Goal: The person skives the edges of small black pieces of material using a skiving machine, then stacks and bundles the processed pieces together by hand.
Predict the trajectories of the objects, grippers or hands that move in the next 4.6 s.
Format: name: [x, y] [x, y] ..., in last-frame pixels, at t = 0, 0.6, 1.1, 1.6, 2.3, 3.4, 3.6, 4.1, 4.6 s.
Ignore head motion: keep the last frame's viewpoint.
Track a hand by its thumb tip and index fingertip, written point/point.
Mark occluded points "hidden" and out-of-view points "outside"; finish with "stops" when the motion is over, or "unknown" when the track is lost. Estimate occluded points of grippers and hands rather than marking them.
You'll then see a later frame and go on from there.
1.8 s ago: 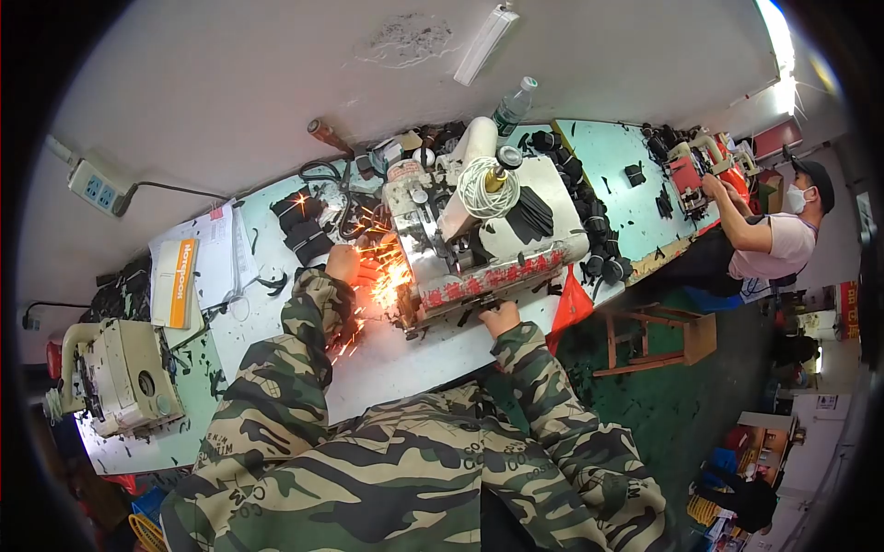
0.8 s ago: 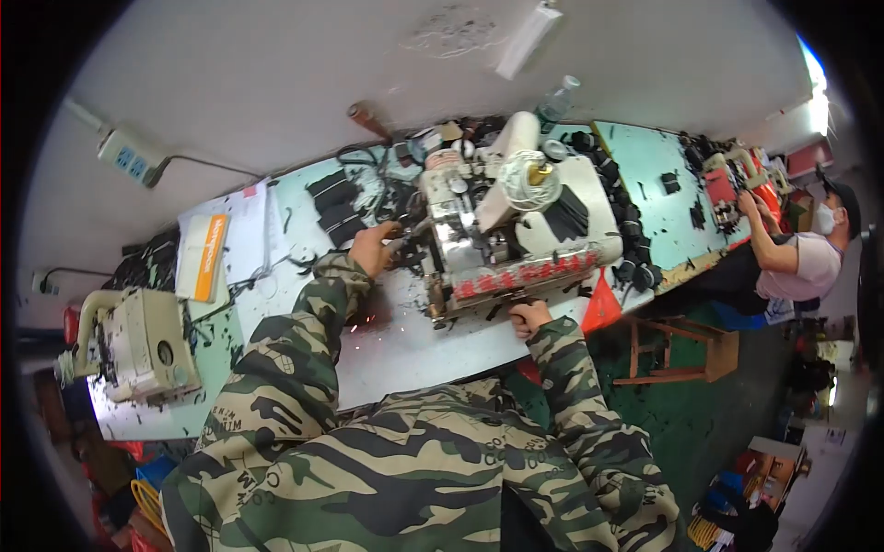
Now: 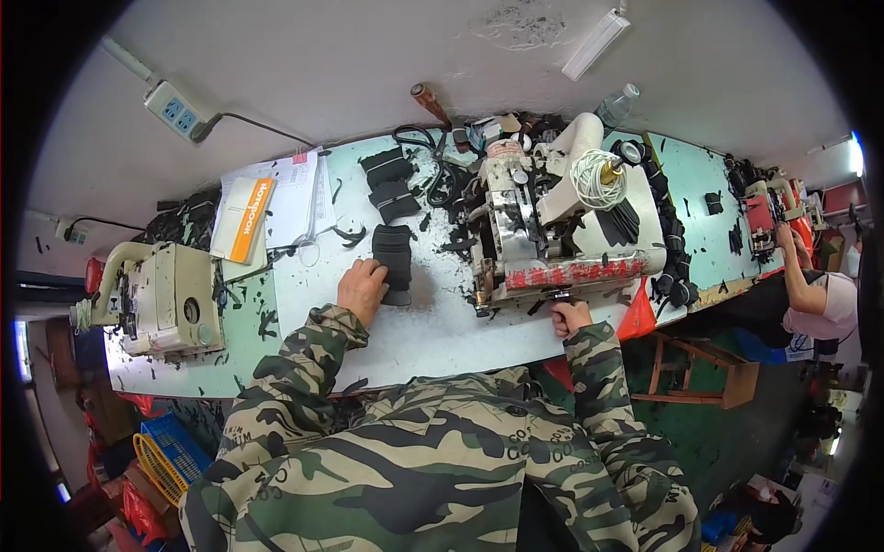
stack of black material pieces: [394, 268] [394, 268] [394, 268] [388, 264] [382, 286] [424, 304] [427, 307] [389, 288] [408, 295]
left hand: [383, 288]/[385, 270] [380, 308]/[383, 294] [376, 290]/[378, 277] [357, 301]/[362, 299] [373, 265]/[379, 296] [430, 299]/[439, 307] [433, 296]/[442, 304] [396, 271]/[407, 277] [417, 291]/[421, 304]
right hand: [554, 305]/[557, 310] [553, 305]/[557, 310] [536, 321]/[535, 330] [401, 275]/[404, 245] [400, 295]/[395, 280] [447, 305]/[448, 290] [443, 323]/[448, 314] [407, 334]/[407, 318] [415, 328]/[424, 316]

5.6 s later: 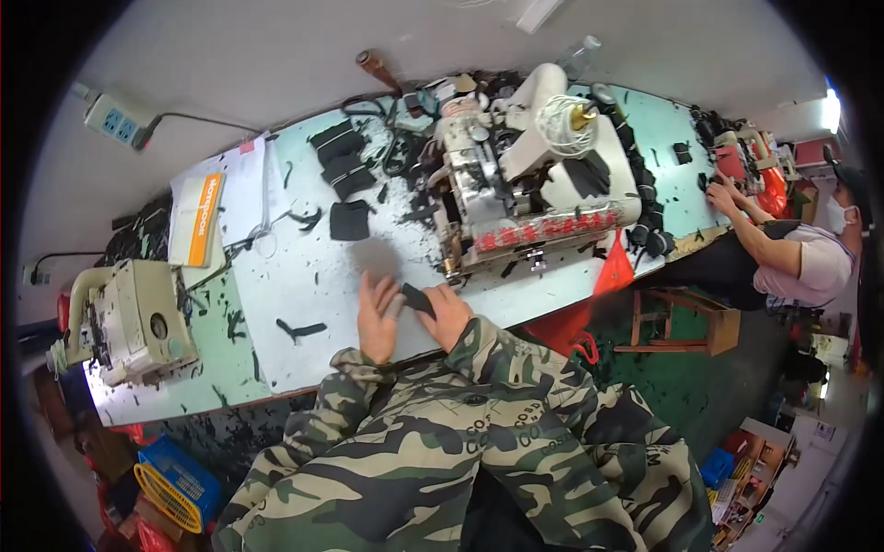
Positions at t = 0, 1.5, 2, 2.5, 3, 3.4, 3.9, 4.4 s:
stack of black material pieces: [417, 299] [540, 228] [527, 236] [485, 243] [529, 237] [512, 232] [484, 215] [519, 286]
single black material piece: hidden hidden hidden hidden hidden hidden [530, 202] [565, 173]
left hand: [399, 298]/[374, 273] [527, 246]/[527, 218] [508, 254]/[511, 223] [476, 262]/[480, 232] [526, 219]/[526, 229] [509, 210]/[511, 229] [485, 189]/[481, 211] [520, 262]/[510, 288]
right hand: [420, 313]/[424, 293] [548, 251]/[554, 205] [550, 242]/[548, 210] [560, 268]/[552, 252] [547, 240]/[534, 226] [525, 225]/[519, 226] [543, 208]/[540, 199] [639, 152]/[641, 129]

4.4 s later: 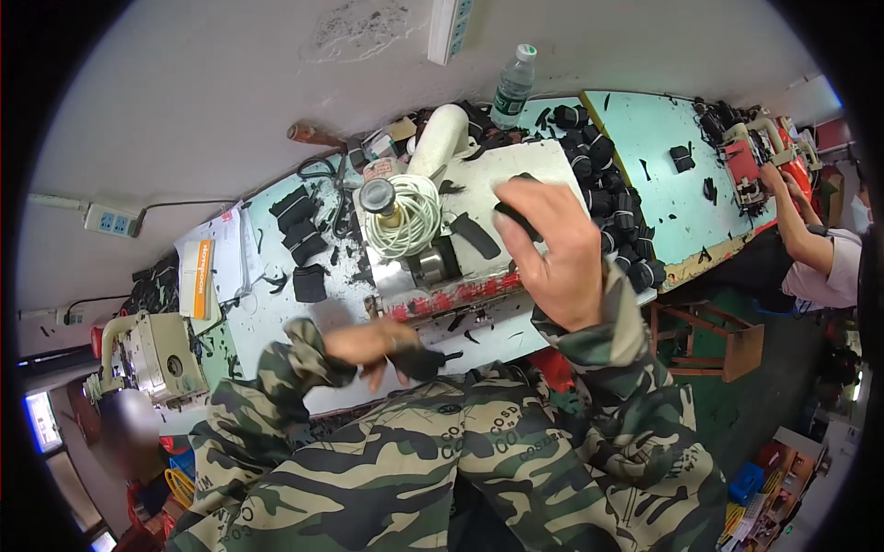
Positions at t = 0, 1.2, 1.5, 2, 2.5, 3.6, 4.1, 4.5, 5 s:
stack of black material pieces: [417, 362] [397, 297] [391, 303] [411, 338] [410, 346] [386, 300] [397, 293] [404, 294] [390, 295]
left hand: [414, 341]/[413, 362] [385, 277]/[399, 285] [376, 284]/[388, 295] [400, 321]/[407, 331] [397, 330]/[407, 336] [371, 285]/[380, 297] [386, 272]/[397, 284] [389, 275]/[400, 285] [375, 279]/[383, 288]
right hand: [507, 220]/[506, 189] [452, 275]/[447, 261] [463, 290]/[454, 270] [487, 290]/[482, 277] [468, 312]/[465, 308] [470, 302]/[465, 289] [458, 277]/[454, 265] [446, 267]/[440, 251] [458, 293]/[453, 281]

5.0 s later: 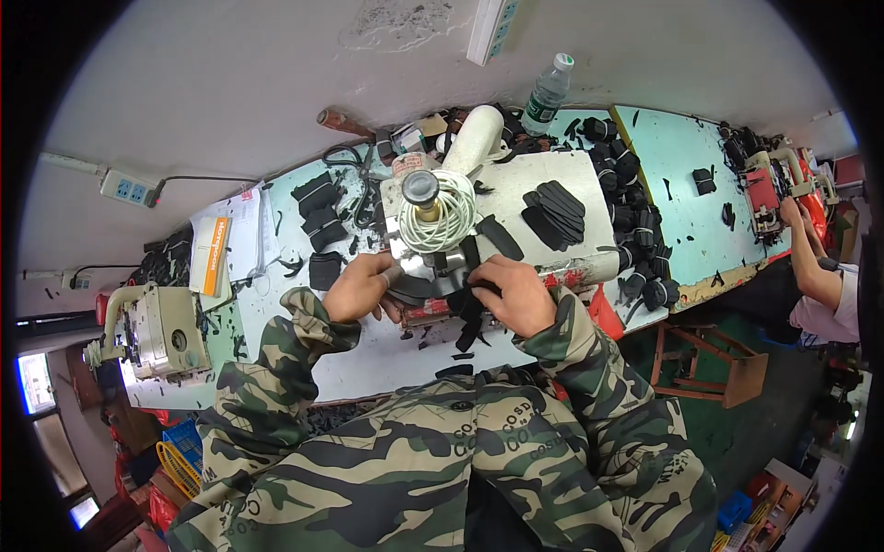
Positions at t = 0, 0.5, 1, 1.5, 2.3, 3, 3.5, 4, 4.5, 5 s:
stack of black material pieces: [412, 290] [441, 302] [416, 291] [417, 292] [451, 286] [504, 228] [527, 256] [501, 269] [459, 307] [406, 298]
left hand: [399, 272]/[405, 282] [433, 286]/[436, 295] [405, 272]/[413, 284] [411, 267]/[419, 284] [413, 269]/[418, 276] [473, 329]/[477, 312] [511, 272]/[519, 205] [531, 280]/[532, 287] [444, 291]/[466, 284] [392, 281]/[403, 299]
right hand: [480, 294]/[476, 282] [468, 293]/[464, 281] [472, 282]/[470, 268] [474, 275]/[473, 257] [480, 287]/[473, 270] [515, 262]/[514, 243] [530, 277]/[540, 257] [530, 317]/[534, 300] [476, 297]/[477, 289] [451, 281]/[457, 280]

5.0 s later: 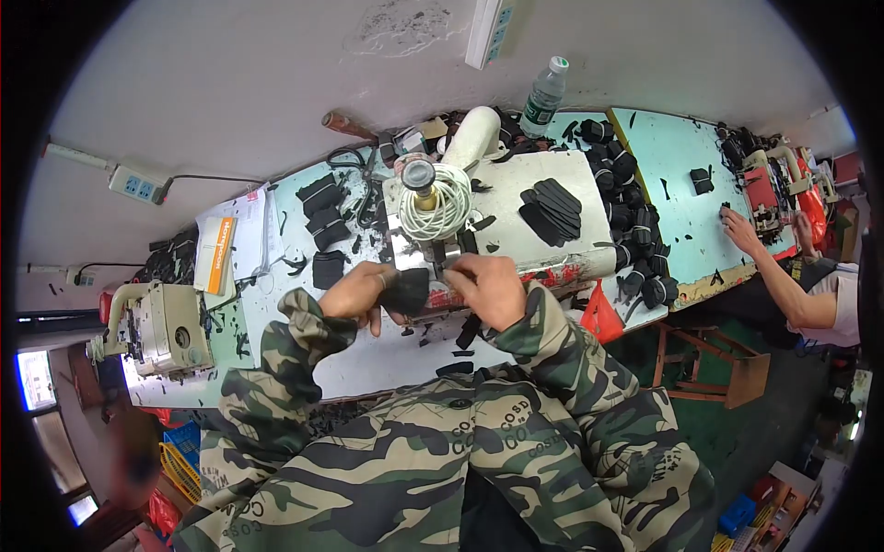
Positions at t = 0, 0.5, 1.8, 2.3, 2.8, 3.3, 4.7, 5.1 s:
stack of black material pieces: [406, 290] [425, 290] [409, 282] [408, 277] [419, 284] [426, 279] [435, 285] [411, 276]
left hand: [393, 273]/[404, 291] [418, 268]/[427, 281] [394, 266]/[407, 277] [397, 259]/[408, 272] [407, 264]/[417, 276] [418, 267]/[429, 279] [422, 276]/[431, 278] [400, 273]/[410, 282]
right hand: [450, 273]/[455, 273] [518, 242]/[521, 229] [474, 272]/[472, 261] [480, 273]/[479, 263] [478, 277]/[474, 261] [476, 282]/[473, 269] [540, 245]/[544, 222] [488, 284]/[490, 271]

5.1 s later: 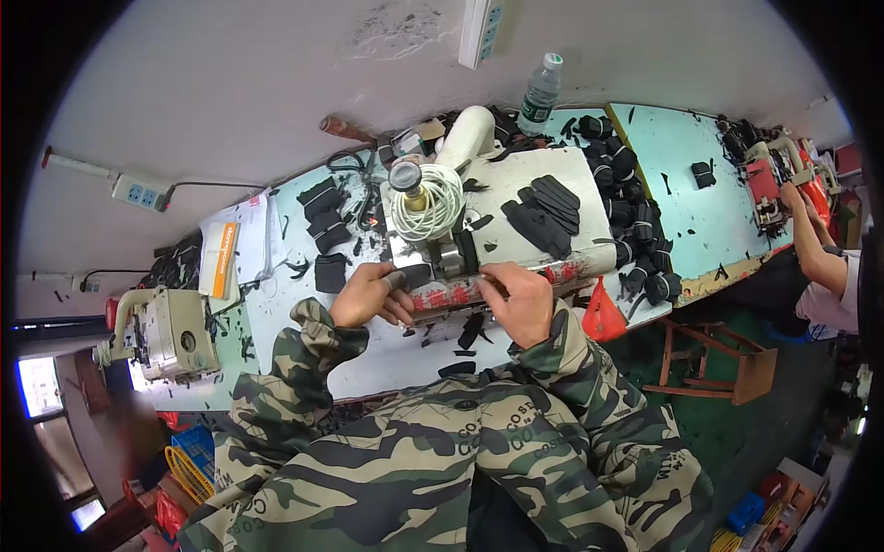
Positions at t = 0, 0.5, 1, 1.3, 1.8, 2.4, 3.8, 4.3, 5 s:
stack of black material pieces: [410, 277] [525, 221] [538, 228] stops
stack of black material pieces: [330, 273] [330, 273] [330, 273] [330, 273] hidden hidden [324, 283] [398, 346] [414, 380]
thin metal sharpening rod: hidden hidden hidden [368, 265] [387, 252] [381, 248] hidden hidden hidden
left hand: [398, 274]/[408, 284] [440, 283]/[445, 295] [419, 294]/[428, 303] [359, 245]/[364, 239] [376, 234]/[383, 242] [377, 229]/[382, 245] [333, 287]/[329, 276] [387, 366]/[398, 361] [422, 343]/[423, 367]
right hand: [485, 283]/[487, 271] [533, 246]/[531, 231] [555, 290]/[562, 275] [487, 321]/[497, 320] [491, 318]/[503, 320] [493, 316]/[505, 315] [485, 305]/[496, 305] [450, 370]/[457, 357] [424, 378]/[436, 377]

